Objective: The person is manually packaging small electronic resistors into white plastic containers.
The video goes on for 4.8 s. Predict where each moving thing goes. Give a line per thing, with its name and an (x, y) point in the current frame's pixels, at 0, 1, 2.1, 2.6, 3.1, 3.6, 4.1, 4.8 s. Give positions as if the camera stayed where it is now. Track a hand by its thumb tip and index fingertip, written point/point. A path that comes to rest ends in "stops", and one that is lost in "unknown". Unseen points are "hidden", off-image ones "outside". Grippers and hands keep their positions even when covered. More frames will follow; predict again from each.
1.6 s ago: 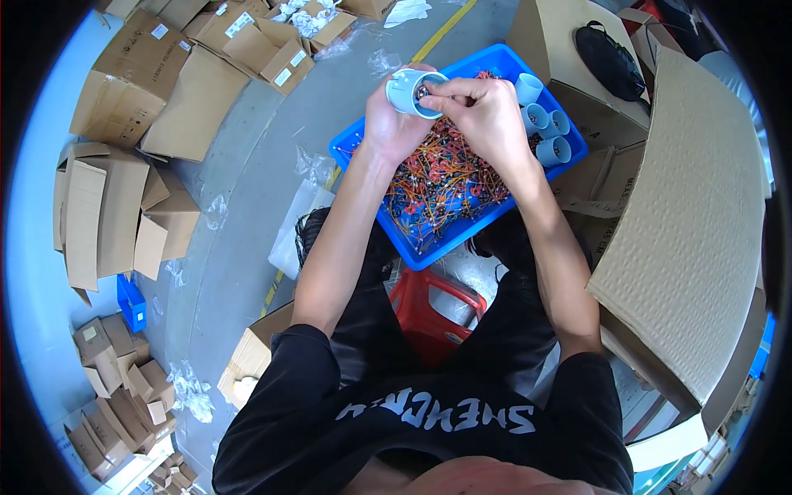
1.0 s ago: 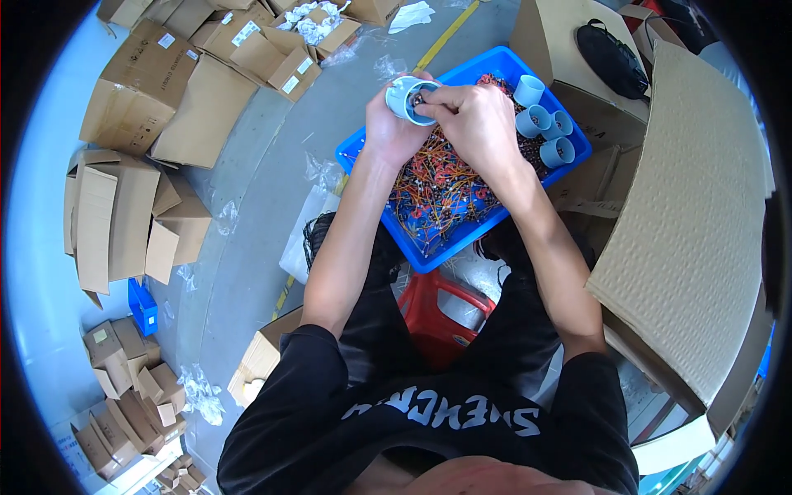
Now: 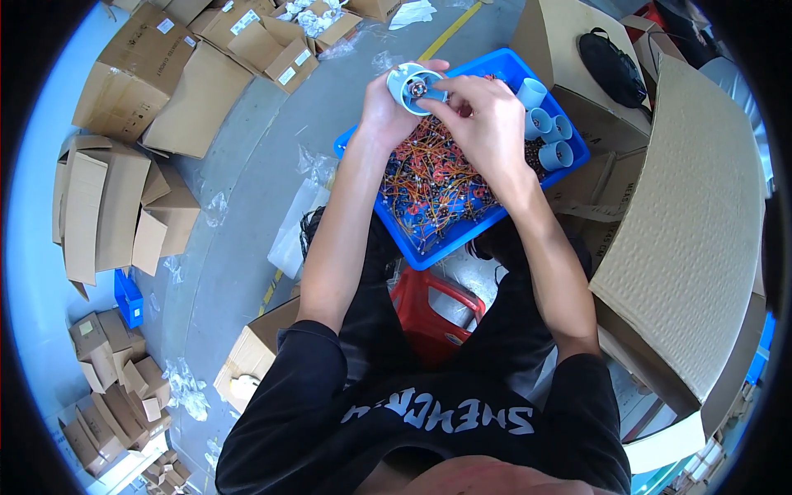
light blue plastic cup: (416, 89) (446, 73) (474, 104) (481, 139) (476, 143) (505, 136) (520, 139) (405, 84)
light blue plastic cup: (536, 123) (536, 123) (536, 123) (536, 123) (536, 123) (536, 123) (542, 123) (415, 58)
pair of light blue plastic cups: (557, 142) (557, 142) (557, 142) (554, 143) (558, 142) (583, 144) (601, 138) outside
small component with orange wires: (417, 88) hidden (475, 104) (482, 140) (475, 143) (502, 134) hidden hidden
left hand: (400, 60)/(434, 63) (456, 81)/(437, 57) (473, 95)/(472, 87) (480, 132)/(481, 123) (470, 128)/(469, 118) (503, 118)/(510, 114) (516, 117)/(529, 114) (393, 74)/(393, 64)
right hand: (433, 105)/(439, 90) (450, 82)/(465, 59) (475, 105)/(492, 88) (559, 146)/(557, 134) (568, 139)/(566, 132) (589, 141)/(591, 137) (507, 119)/(510, 107) outside

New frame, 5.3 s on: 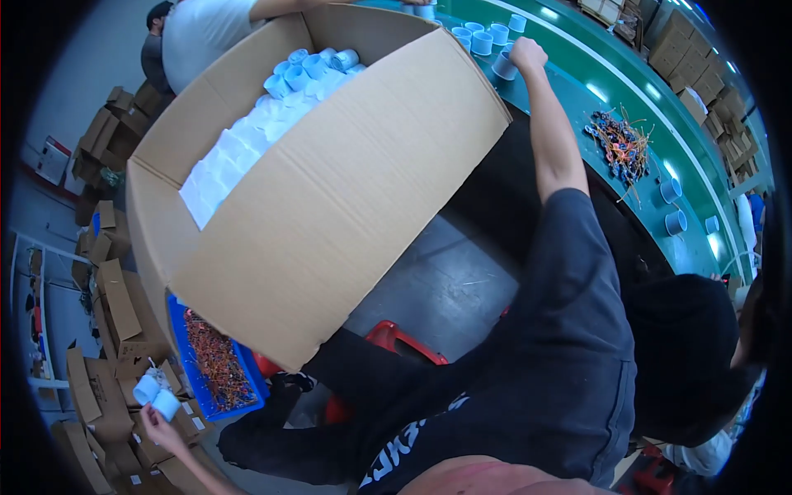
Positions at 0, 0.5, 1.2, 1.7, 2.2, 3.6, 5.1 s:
light blue plastic cup: (165, 405) (201, 74) (504, 76) hidden hidden hidden hidden
light blue plastic cup: hidden hidden hidden hidden (190, 295) (545, 86) (492, 41)
light blue plastic cup: (146, 390) (227, 9) (525, 62) hidden hidden hidden hidden
left hand: (153, 410)/(147, 405) (170, 55)/(178, 40) (508, 58)/(515, 54) (136, 69)/(136, 66) (192, 305)/(180, 304) (235, 382)/(214, 391) (230, 440)/(215, 437)
right hand: (515, 53)/(516, 50) (540, 68)/(551, 73) (546, 83)/(550, 91) (559, 86)/(564, 87) (463, 262)/(462, 239) (532, 109)/(561, 85) (461, 57)/(502, 32)

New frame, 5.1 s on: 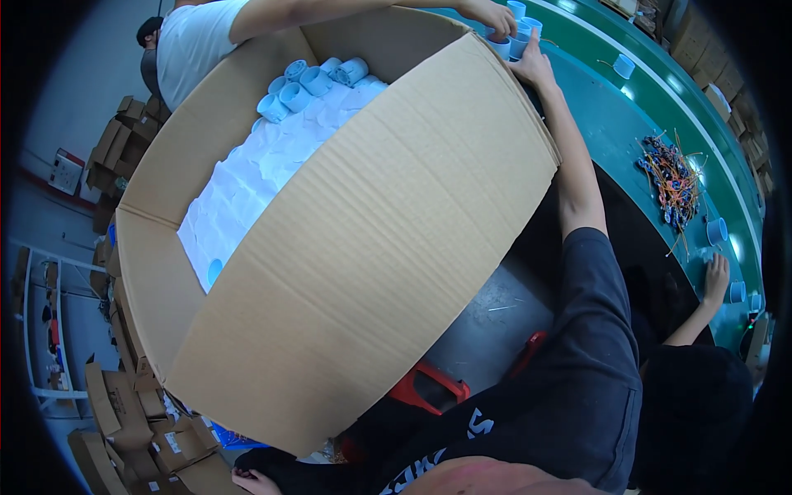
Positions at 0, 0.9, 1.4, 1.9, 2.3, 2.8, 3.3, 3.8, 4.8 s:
left hand: (247, 469)/(233, 466) (244, 452)/(248, 450) (239, 444)/(240, 439) (210, 396)/(211, 395) (231, 380)/(213, 372) (233, 382)/(215, 376) (236, 386)/(219, 382) (233, 382)/(225, 379) (234, 386)/(231, 382)
right hand: (490, 60)/(536, 29) (525, 61)/(528, 55) (203, 221)/(205, 221) (241, 154)/(239, 173) (207, 159)/(198, 172) (167, 206)/(160, 211) (153, 271)/(156, 270) (144, 282)/(159, 285) (199, 211)/(199, 203)

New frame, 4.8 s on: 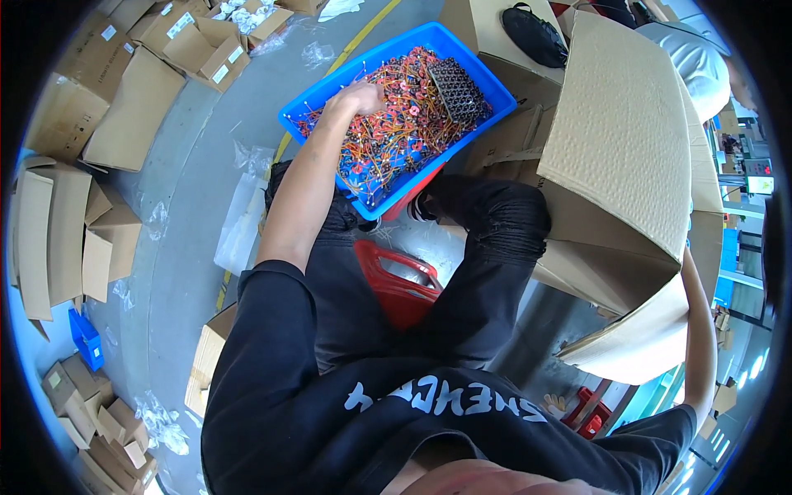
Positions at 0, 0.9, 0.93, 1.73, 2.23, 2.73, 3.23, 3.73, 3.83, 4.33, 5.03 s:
light blue plastic cup: hidden hidden hidden (722, 216) (443, 119) (426, 70) stops
light blue plastic cup: hidden hidden hidden (722, 286) (470, 193) (463, 93) (433, 60) (333, 34) (318, 26) (351, 44) (355, 40)
left hand: (397, 107)/(392, 97) (391, 105)/(388, 99) (391, 104)/(388, 99) (389, 101)/(383, 98) (396, 92)/(385, 82) (398, 116)/(388, 115) (432, 43)/(440, 43) (324, 21)/(335, 19) (305, 17)/(318, 10) (327, 33)/(339, 31) (333, 21)/(377, 25)
right hand: (650, 141)/(659, 149) (656, 264)/(660, 250) (655, 259)/(659, 245) (733, 241)/(725, 229) (460, 125)/(445, 117) (424, 53)/(439, 52) (456, 17)/(441, 25) (401, 85)/(406, 81) (392, 103)/(396, 98) (402, 90)/(403, 89) (430, 16)/(420, 18)

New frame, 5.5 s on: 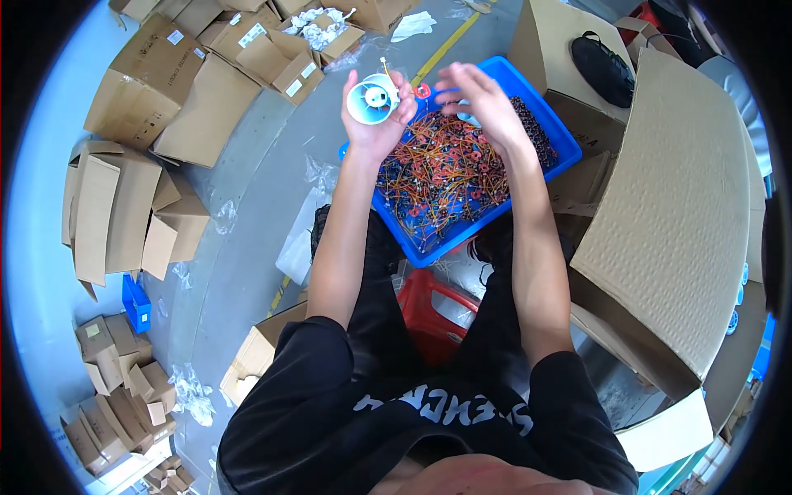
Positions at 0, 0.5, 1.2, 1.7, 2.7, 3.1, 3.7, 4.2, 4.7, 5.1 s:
light blue plastic cup: (372, 100) (362, 92) (344, 99) (374, 83) (369, 92) (378, 91) (392, 83) (394, 93) (388, 91) (395, 96)
small component with orange wires: (422, 90) (432, 95) (416, 101) (431, 101) (415, 117) (413, 113) (405, 94) stops
left hand: (350, 73)/(397, 83) (324, 77)/(374, 73) (319, 78)/(358, 75) (339, 81)/(359, 64) (337, 93)/(352, 65) (345, 90)/(361, 62) (359, 74)/(400, 52) (371, 71)/(413, 61) (365, 71)/(409, 63) (371, 75)/(412, 70)
right hand: (448, 71)/(438, 80) (456, 75)/(448, 74) (432, 91)/(419, 89) (424, 115)/(422, 88) (411, 133)/(427, 89) (407, 127)/(424, 91) (402, 106)/(419, 99) (407, 100)/(412, 92) (406, 105)/(413, 86) (407, 109)/(414, 98)

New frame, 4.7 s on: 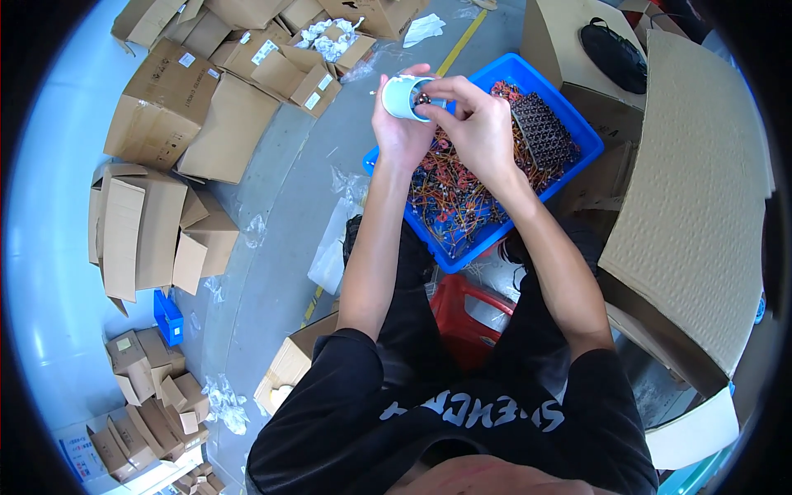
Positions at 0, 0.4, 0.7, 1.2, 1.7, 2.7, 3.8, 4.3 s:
light blue plastic cup: (406, 98) (414, 102) (421, 102) (421, 109) (405, 107) (440, 91) (449, 91) (450, 91)
small component with orange wires: (422, 100) (421, 101) (432, 101) (435, 108) (405, 104) (442, 94) (453, 93) (455, 92)
left hand: (381, 79)/(424, 67) (388, 83)/(428, 75) (396, 85)/(428, 79) (403, 86)/(431, 86) (381, 91)/(405, 82) (447, 91)/(430, 77) (430, 84)/(441, 82) (435, 85)/(440, 82)
right hand: (426, 111)/(430, 90) (427, 114)/(433, 102) (436, 109)/(444, 98) (440, 116)/(442, 112) (435, 108)/(439, 89) (447, 94)/(455, 77) (456, 98)/(458, 89) (454, 97)/(456, 86)

